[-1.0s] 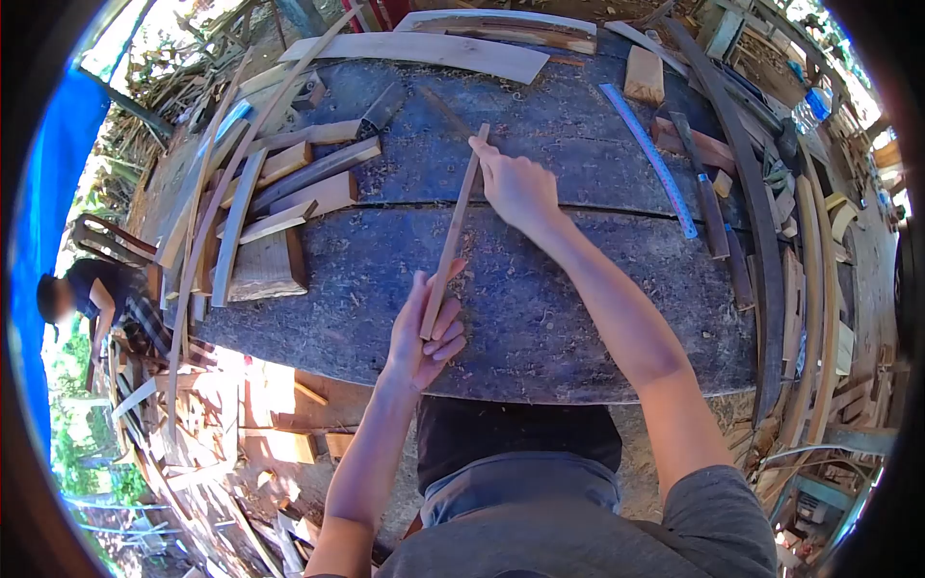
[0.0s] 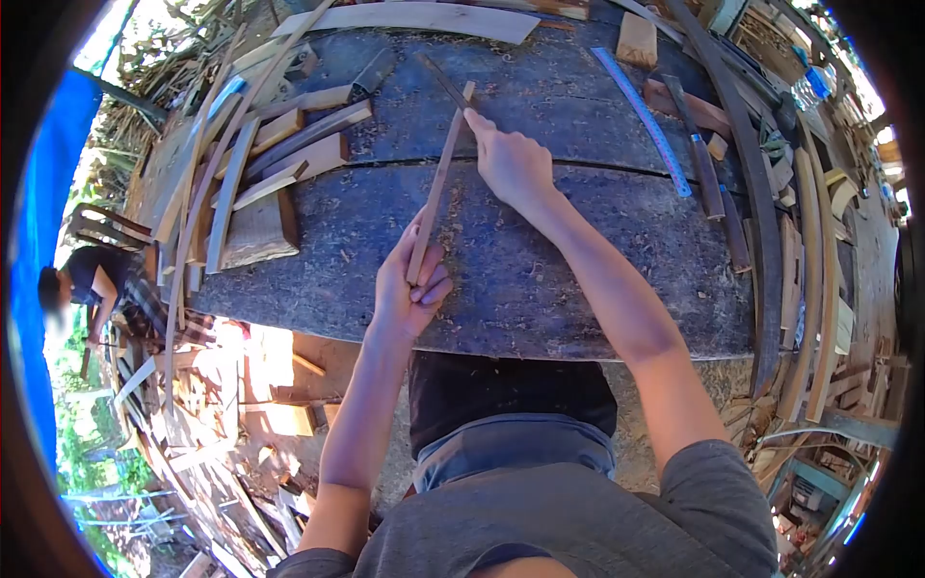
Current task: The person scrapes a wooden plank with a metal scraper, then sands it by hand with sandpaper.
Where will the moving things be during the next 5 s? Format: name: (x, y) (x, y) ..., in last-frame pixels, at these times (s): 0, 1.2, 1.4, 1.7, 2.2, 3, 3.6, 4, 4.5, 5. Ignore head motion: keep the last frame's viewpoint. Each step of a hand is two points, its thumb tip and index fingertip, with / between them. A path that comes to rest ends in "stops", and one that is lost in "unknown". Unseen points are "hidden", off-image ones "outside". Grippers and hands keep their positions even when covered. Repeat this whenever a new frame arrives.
narrow wooden plank: (439, 182) (426, 186) (422, 184) (419, 191) stops
long metal scraper blade: (451, 90) (418, 150) (417, 101) (416, 131) (436, 103) (420, 108) (402, 172) (414, 137) (414, 148) (400, 141)
left hand: (411, 228)/(430, 204) (401, 237)/(420, 220) (394, 234)/(414, 215) (394, 243)/(412, 223) (390, 246)/(411, 226) (382, 234)/(424, 225) (382, 241)/(417, 235) stops
right hand: (486, 160)/(473, 131) (468, 200)/(443, 167) (448, 148)/(429, 120) (459, 170)/(436, 143) (472, 154)/(454, 127) (458, 154)/(441, 130) (461, 217)/(436, 187) (459, 185)/(438, 156) (466, 189)/(443, 157) (448, 187)/(428, 160)

